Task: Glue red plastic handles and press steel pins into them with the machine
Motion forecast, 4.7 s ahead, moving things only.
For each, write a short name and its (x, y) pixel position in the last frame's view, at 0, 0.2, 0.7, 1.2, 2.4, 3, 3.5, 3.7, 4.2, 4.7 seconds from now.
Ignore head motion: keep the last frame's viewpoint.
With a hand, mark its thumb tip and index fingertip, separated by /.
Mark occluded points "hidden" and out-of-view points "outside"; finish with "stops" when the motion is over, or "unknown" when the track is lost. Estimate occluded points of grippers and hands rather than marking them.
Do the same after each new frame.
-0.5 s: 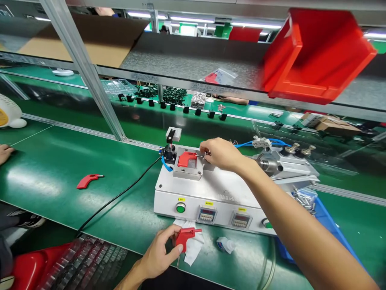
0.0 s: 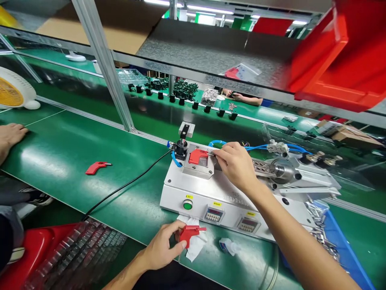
red plastic handle: (198, 155) (198, 155) (198, 155) (198, 155) (242, 193) stops
red plastic handle: (189, 234) (189, 234) (189, 233) (189, 234) (181, 216) (171, 220) (169, 220) (166, 219) (175, 184) (203, 154)
left hand: (183, 241)/(187, 234) (182, 241)/(186, 234) (184, 241)/(187, 235) (186, 240)/(190, 234) (179, 222)/(182, 208) (170, 226)/(175, 211) (168, 227)/(172, 213) (166, 224)/(171, 210) (173, 194)/(173, 173) (198, 155)/(199, 143)
right hand: (217, 153)/(211, 156) (218, 154)/(213, 155) (217, 154)/(211, 154) (217, 155)/(209, 156) (250, 189)/(243, 188) (205, 155)/(206, 156) (205, 148)/(210, 152) (214, 152)/(211, 154) (219, 159)/(214, 158) (257, 197)/(248, 188)

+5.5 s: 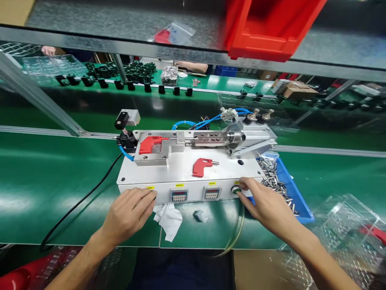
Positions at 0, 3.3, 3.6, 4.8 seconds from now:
red plastic handle: hidden outside (202, 284) (172, 231)
white glue bottle: (200, 216) (200, 216) (200, 216) (220, 236)
left hand: (148, 194)/(155, 191) (179, 249)/(182, 242) (196, 275)/(201, 273) (172, 231)/(168, 230)
right hand: (240, 188)/(236, 186) outside/(223, 266) outside/(186, 254) (212, 233)/(214, 231)

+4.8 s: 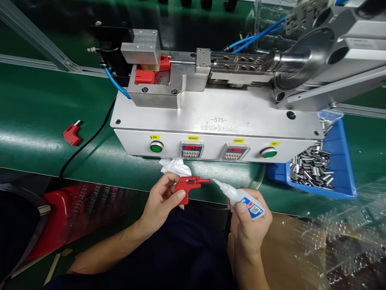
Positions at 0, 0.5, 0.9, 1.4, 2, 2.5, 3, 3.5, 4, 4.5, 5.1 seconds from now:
red plastic handle: (186, 188) (185, 185) (186, 183) (187, 184) (188, 184) (186, 185) (185, 185) (182, 182) (173, 186) (174, 188) (178, 189)
white glue bottle: (244, 202) (240, 202) (240, 201) (241, 200) (242, 202) (242, 203) (240, 203) (237, 191) (219, 186) (223, 189) (223, 189)
left hand: (185, 188)/(181, 186) (184, 185)/(180, 184) (185, 185)/(181, 183) (187, 186)/(182, 184) (187, 186)/(182, 184) (187, 187)/(181, 185) (185, 187)/(180, 185) (182, 182)/(179, 182) (174, 184)/(170, 180) (176, 188)/(172, 181) (179, 191)/(175, 183)
right hand: (236, 198)/(235, 195) (224, 194)/(229, 194) (228, 194)/(229, 193) (229, 192)/(231, 192) (230, 193)/(232, 194) (229, 194)/(232, 195) (227, 194)/(229, 194) (229, 191)/(234, 184) (216, 190)/(220, 183) (342, 244)/(322, 242) (311, 158)/(303, 151)

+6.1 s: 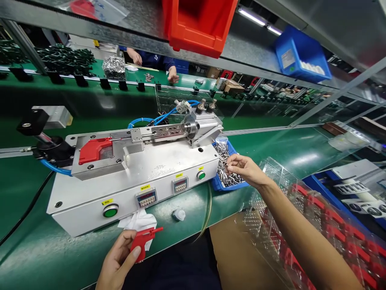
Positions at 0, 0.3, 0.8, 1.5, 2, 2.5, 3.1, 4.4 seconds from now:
red plastic handle: (93, 149) (93, 149) (93, 149) (93, 149) (93, 149) (93, 149) (93, 149) (165, 159)
red plastic handle: (141, 242) (141, 241) (142, 241) (145, 236) (143, 241) (146, 235) (142, 231) (77, 208)
steel pin: (228, 165) (229, 159) (228, 165) (224, 162) (227, 161) (221, 160) hidden hidden
left hand: (140, 240)/(139, 236) (140, 240)/(139, 235) (141, 239)/(139, 236) (141, 237)/(141, 237) (141, 240)/(140, 235) (142, 237)/(142, 236) (137, 235)/(140, 231) (70, 214)/(67, 198)
right hand: (227, 167)/(228, 164) (228, 158)/(225, 156) (228, 165)/(229, 162) (223, 161)/(221, 158) (229, 162)/(226, 157) (220, 158)/(225, 156) (118, 127)/(121, 133) (170, 154)/(168, 155)

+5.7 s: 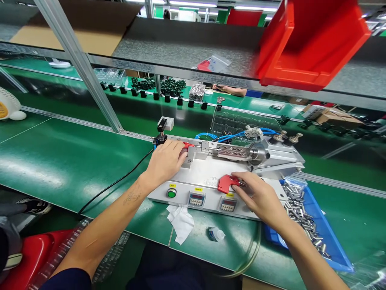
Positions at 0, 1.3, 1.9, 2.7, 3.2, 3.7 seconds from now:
red plastic handle: (227, 183) (228, 184) (228, 184) (228, 184) (229, 185) (218, 236)
steel pin: (192, 147) (192, 147) (192, 147) (192, 147) (242, 187) (238, 223)
left hand: (182, 151)/(184, 149) (171, 195)/(172, 193) (173, 192)/(170, 195) (172, 194)/(169, 198) (225, 198)/(236, 188) (214, 224)/(228, 227)
right hand: (236, 183)/(229, 176) (257, 211)/(254, 204) (255, 207)/(254, 205) (259, 211)/(254, 208) (261, 228)/(255, 209) (244, 270)/(240, 252)

